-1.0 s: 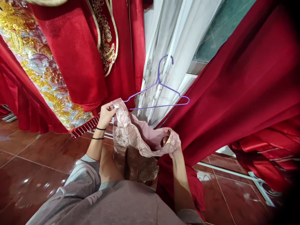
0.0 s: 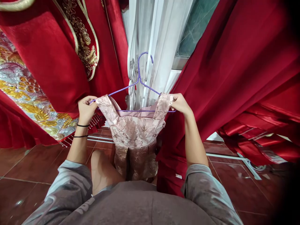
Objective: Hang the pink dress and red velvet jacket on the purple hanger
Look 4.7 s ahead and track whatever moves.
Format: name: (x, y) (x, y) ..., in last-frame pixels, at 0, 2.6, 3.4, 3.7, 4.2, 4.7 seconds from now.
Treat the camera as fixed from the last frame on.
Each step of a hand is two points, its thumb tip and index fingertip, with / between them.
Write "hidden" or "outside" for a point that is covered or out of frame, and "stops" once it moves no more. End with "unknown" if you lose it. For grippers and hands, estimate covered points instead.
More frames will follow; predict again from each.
red velvet jacket: (171, 172) (182, 183) (141, 150) (140, 139) (139, 143) (142, 149)
left hand: (101, 101)/(99, 100) (103, 113)/(87, 105) (139, 145)/(141, 132) (118, 128)/(115, 120) (134, 135)/(132, 130) (132, 132)/(133, 133)
right hand: (165, 104)/(167, 105) (200, 178)/(204, 184) (138, 136)/(140, 136) (156, 123)/(157, 119) (138, 139)/(136, 124) (154, 133)/(147, 124)

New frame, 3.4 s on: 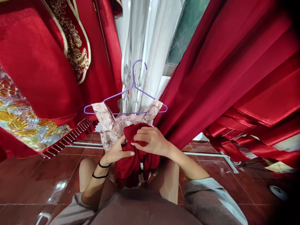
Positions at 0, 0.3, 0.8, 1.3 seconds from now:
red velvet jacket: (135, 156) (133, 145) (132, 149) (135, 155)
left hand: (133, 151)/(135, 137) (110, 134)/(107, 125) (128, 141)/(126, 136) (125, 138)/(126, 139)
right hand: (132, 142)/(135, 143) (150, 128)/(151, 124) (132, 145)/(130, 129) (148, 138)/(140, 129)

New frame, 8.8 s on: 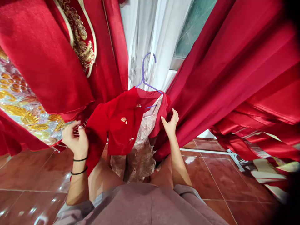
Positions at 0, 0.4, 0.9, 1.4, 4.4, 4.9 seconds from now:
red velvet jacket: (129, 122) (135, 119) (141, 119) (138, 118) (105, 141) (105, 141)
right hand: (159, 117)/(168, 109) (175, 119)/(172, 114) (145, 131)/(143, 125) (173, 119)/(173, 121) (107, 180)/(107, 175) (114, 179)/(112, 177)

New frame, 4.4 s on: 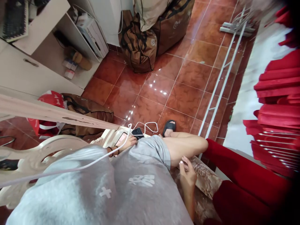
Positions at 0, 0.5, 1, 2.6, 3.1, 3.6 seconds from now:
red velvet jacket: (251, 187) (251, 187) outside hidden hidden outside
right hand: (181, 162)/(182, 157) (180, 169)/(179, 163) outside unknown

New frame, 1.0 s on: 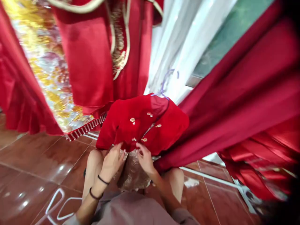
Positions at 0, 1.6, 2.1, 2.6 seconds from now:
red velvet jacket: (143, 125) hidden hidden (189, 194)
purple hanger: (160, 96) (160, 96) (153, 107) (158, 105)

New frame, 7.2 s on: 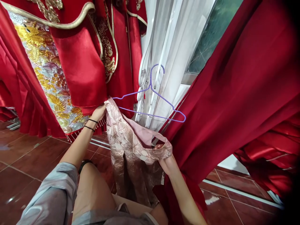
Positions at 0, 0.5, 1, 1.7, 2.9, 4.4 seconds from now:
pink brocade dress: (134, 156) (137, 159) (139, 159) (139, 156) (138, 158) (140, 149)
right hand: (164, 143)/(159, 146) (164, 152)/(166, 144) (163, 152)/(165, 142) (179, 128)/(179, 123) (177, 112)/(184, 116) (185, 127)/(190, 117)

